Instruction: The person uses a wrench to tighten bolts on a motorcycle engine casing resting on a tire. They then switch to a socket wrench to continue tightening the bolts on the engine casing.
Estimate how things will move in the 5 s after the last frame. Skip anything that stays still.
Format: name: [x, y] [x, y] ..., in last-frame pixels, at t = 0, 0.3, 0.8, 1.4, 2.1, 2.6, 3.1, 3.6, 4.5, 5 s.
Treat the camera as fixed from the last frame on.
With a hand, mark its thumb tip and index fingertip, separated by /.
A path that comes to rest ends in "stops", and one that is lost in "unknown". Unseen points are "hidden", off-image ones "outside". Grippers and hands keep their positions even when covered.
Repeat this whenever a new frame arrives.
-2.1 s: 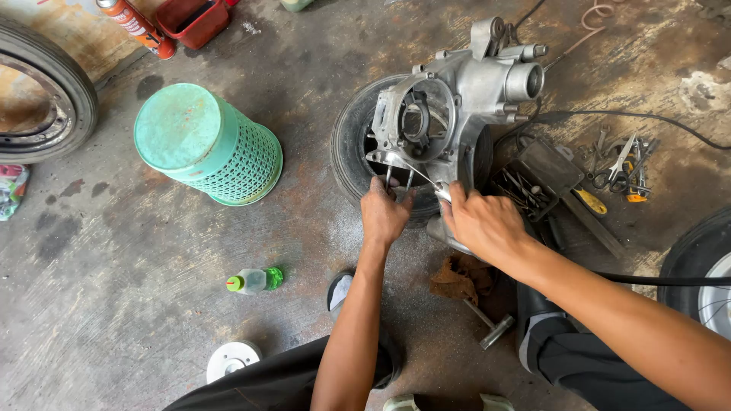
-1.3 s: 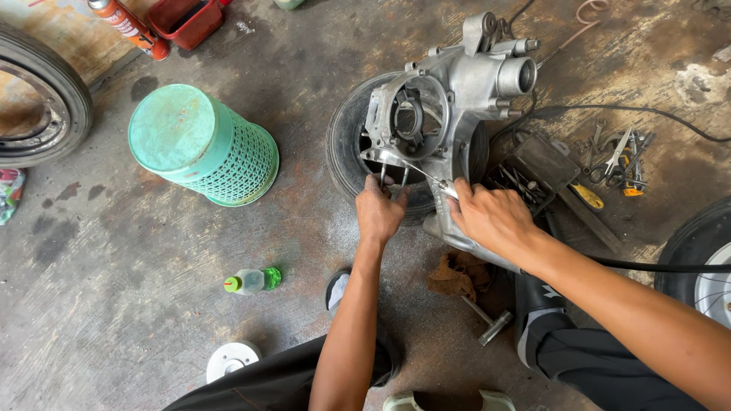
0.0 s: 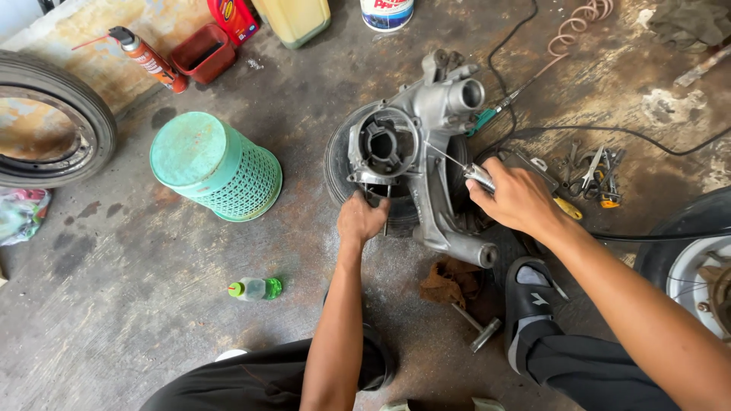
silver engine casing: [423, 139] [413, 140] [417, 141] [419, 146] [419, 155] [409, 150] [407, 151] [404, 144] [405, 123] [413, 116]
silver rotary tool with black cable: [477, 175] [477, 176] [480, 176] [486, 170] [507, 155] [495, 212] [520, 207] [558, 109] [544, 117] [551, 112]
left hand: [385, 204]/[368, 206] [385, 212]/[367, 217] [372, 155]/[355, 152] [366, 132]/[377, 98] [371, 134]/[393, 89] [374, 125]/[356, 131] [363, 137]/[346, 159] [360, 167]/[362, 185] [362, 138]/[352, 153] [370, 140]/[363, 154]
right hand: [473, 186]/[489, 178] [473, 186]/[486, 179] [476, 184]/[487, 177] [480, 179]/[490, 170] [498, 164]/[507, 158] [492, 225]/[494, 216] [495, 235]/[520, 204] [540, 137]/[557, 116] [523, 129]/[540, 112] [548, 124]/[553, 94]

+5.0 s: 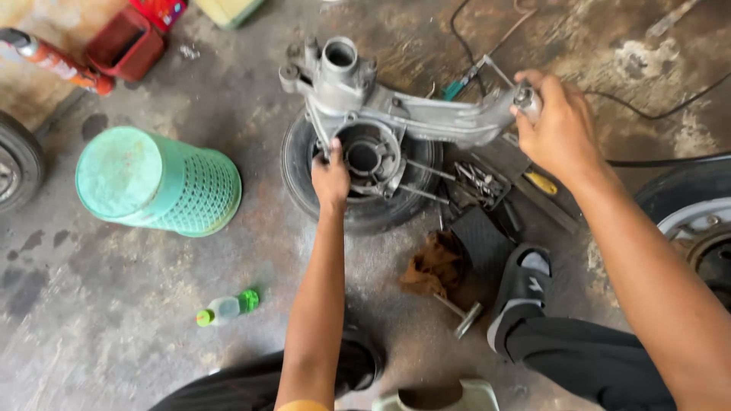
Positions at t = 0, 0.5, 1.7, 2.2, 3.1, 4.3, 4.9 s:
silver engine casing: [379, 106] [385, 105] [373, 121] stops
silver rotary tool with black cable: [527, 99] [526, 117] [489, 163] [430, 216] [466, 228] [422, 210] [419, 210]
brown rag: [433, 265] [433, 265] [433, 265] [433, 265] [409, 259] [334, 264] [334, 264]
left hand: [335, 143]/[331, 155] [338, 128]/[324, 141] [358, 205]/[339, 179] [370, 218]/[333, 196] [421, 298]/[431, 285] [401, 216]/[383, 224] [407, 218]/[379, 221]
right hand: [524, 112]/[527, 79] [527, 124]/[532, 81] [492, 161]/[505, 144] [434, 234]/[433, 215] [468, 246]/[463, 221] [422, 219]/[427, 202] [422, 218]/[423, 205]

